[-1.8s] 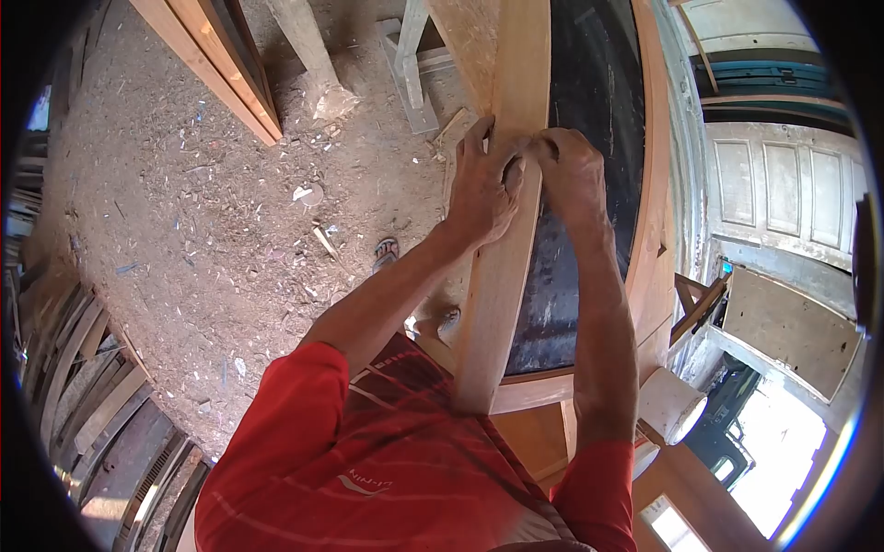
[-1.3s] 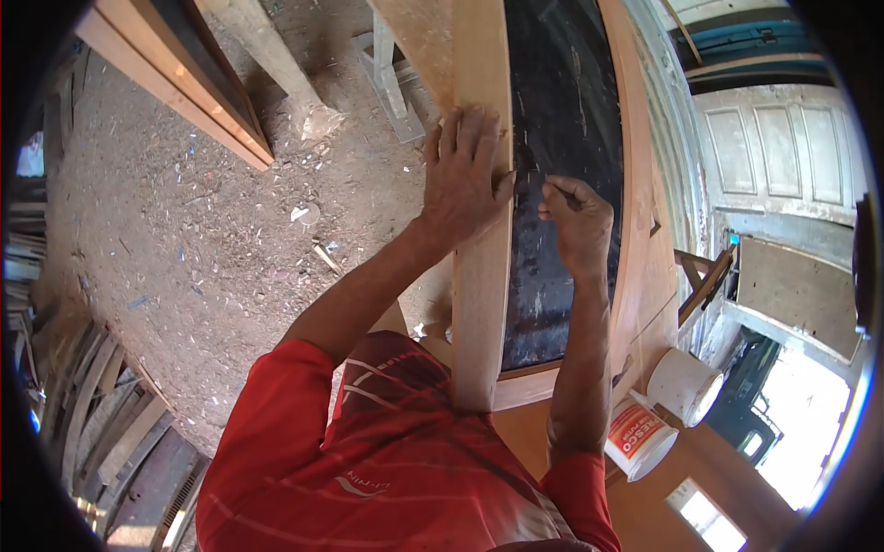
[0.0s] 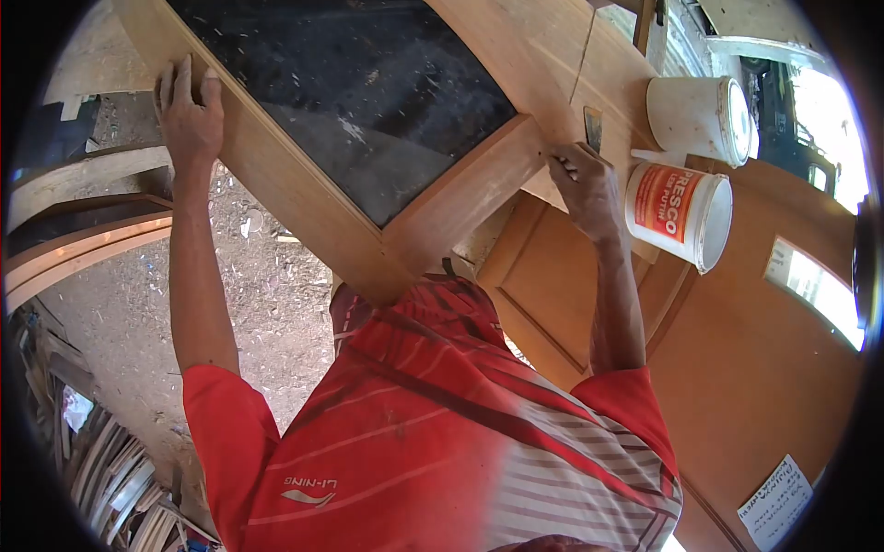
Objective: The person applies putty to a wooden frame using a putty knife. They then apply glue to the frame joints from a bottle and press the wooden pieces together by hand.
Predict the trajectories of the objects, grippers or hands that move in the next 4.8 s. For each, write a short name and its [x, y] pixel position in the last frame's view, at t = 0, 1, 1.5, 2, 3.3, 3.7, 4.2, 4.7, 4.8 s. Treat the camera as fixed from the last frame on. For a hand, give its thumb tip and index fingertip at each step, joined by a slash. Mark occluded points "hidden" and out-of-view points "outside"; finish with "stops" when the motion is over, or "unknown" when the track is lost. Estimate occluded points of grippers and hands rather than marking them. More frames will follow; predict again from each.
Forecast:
wooden frame with dark glass pane: [338, 62] [348, 63] [344, 62] [344, 56] [320, 38] [314, 36] [313, 33] [329, 24] [343, 32]
left hand: [212, 71]/[187, 53] [200, 74]/[187, 55] [197, 76]/[187, 57] [194, 77]/[188, 56] [192, 78]/[179, 60] [189, 78]/[179, 63] [188, 79]/[178, 63] [257, 88]/[215, 59] [372, 128]/[332, 77]
right hand: [554, 161]/[552, 152] [547, 175]/[545, 151] [549, 185]/[543, 154] [551, 184]/[546, 148] [549, 193]/[547, 150] [547, 187]/[550, 144] [551, 194]/[548, 149] [550, 193]/[546, 152] [560, 188]/[563, 148]

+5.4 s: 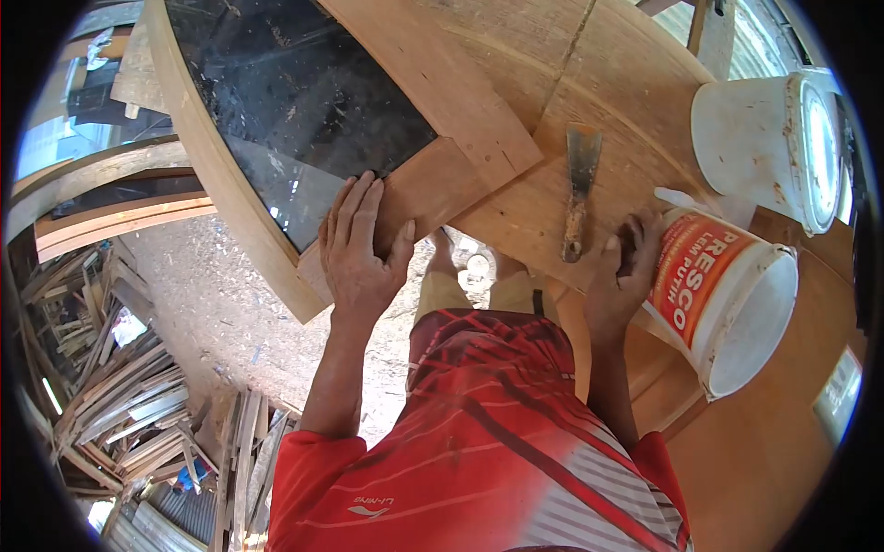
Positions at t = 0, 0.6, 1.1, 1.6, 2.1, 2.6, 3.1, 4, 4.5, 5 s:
small white glue bottle with nozzle: [685, 201] [685, 201] [685, 201] [656, 190] [517, 271] [511, 267] [503, 257] stops
left hand: [406, 222]/[376, 181] [413, 232]/[395, 181] [444, 228]/[441, 179] [429, 224]/[416, 178] [342, 241]/[331, 211] stops
right hand: [613, 243]/[653, 214] [621, 222]/[672, 214] [643, 183]/[693, 204] [641, 190]/[643, 182] [510, 278]/[522, 264] [516, 263]/[525, 262] [507, 251]/[517, 254] stops

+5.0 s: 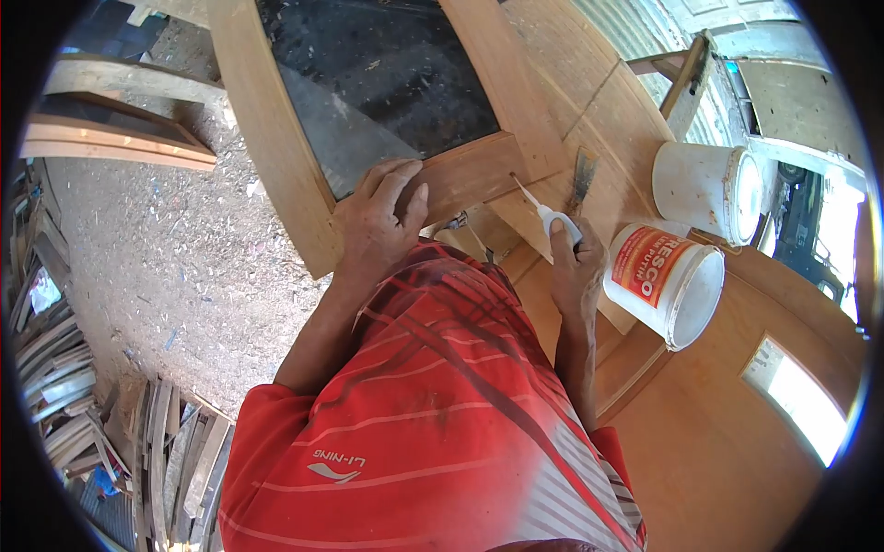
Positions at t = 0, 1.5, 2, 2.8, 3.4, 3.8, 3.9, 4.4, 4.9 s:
small white glue bottle with nozzle: [555, 224] [336, 186] [314, 140] [358, 57] stops
left hand: [422, 188]/[418, 165] [280, 176]/[251, 145] [214, 85]/[206, 40] [227, 39]/outside [205, 36]/outside [205, 37]/outside [205, 37]/outside [207, 32]/outside [213, 26]/outside
right hand: [558, 221]/[554, 225] [341, 210]/[349, 183] [311, 154]/[325, 144] [347, 86]/[382, 83] [214, 33]/[246, 1] [205, 36]/[242, 6] [208, 35]/[245, 6] [209, 35]/[242, 6] [211, 27]/[247, 3]

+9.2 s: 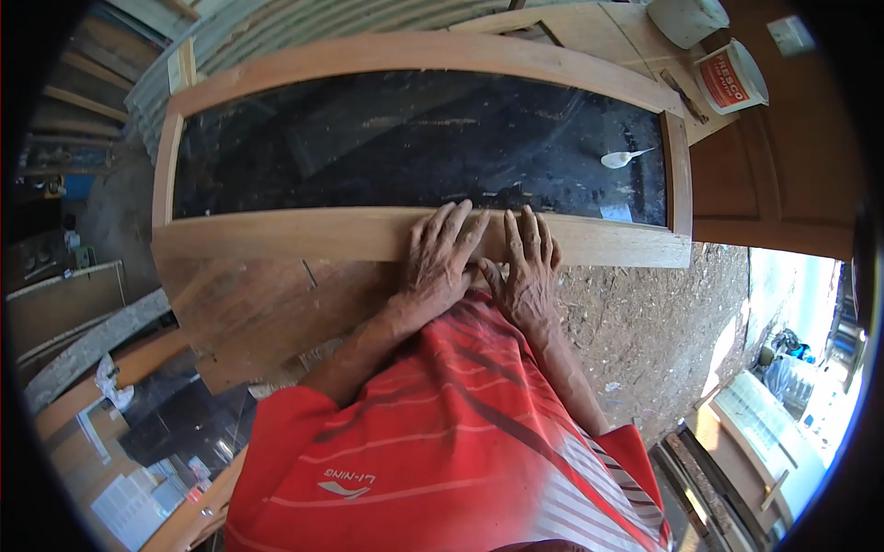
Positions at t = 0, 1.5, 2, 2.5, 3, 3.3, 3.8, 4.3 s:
small white glue bottle with nozzle: [619, 159] [619, 159] [619, 184] [548, 276] [538, 268] stops
left hand: [474, 266]/[487, 214] [476, 262]/[482, 200] [480, 264]/[482, 201] [465, 263]/[455, 204] stops
right hand: [481, 262]/[509, 214] [603, 172]/[641, 149] [599, 189]/[606, 173] [543, 280]/[545, 276] [531, 262]/[536, 272] [528, 257]/[536, 266] stops

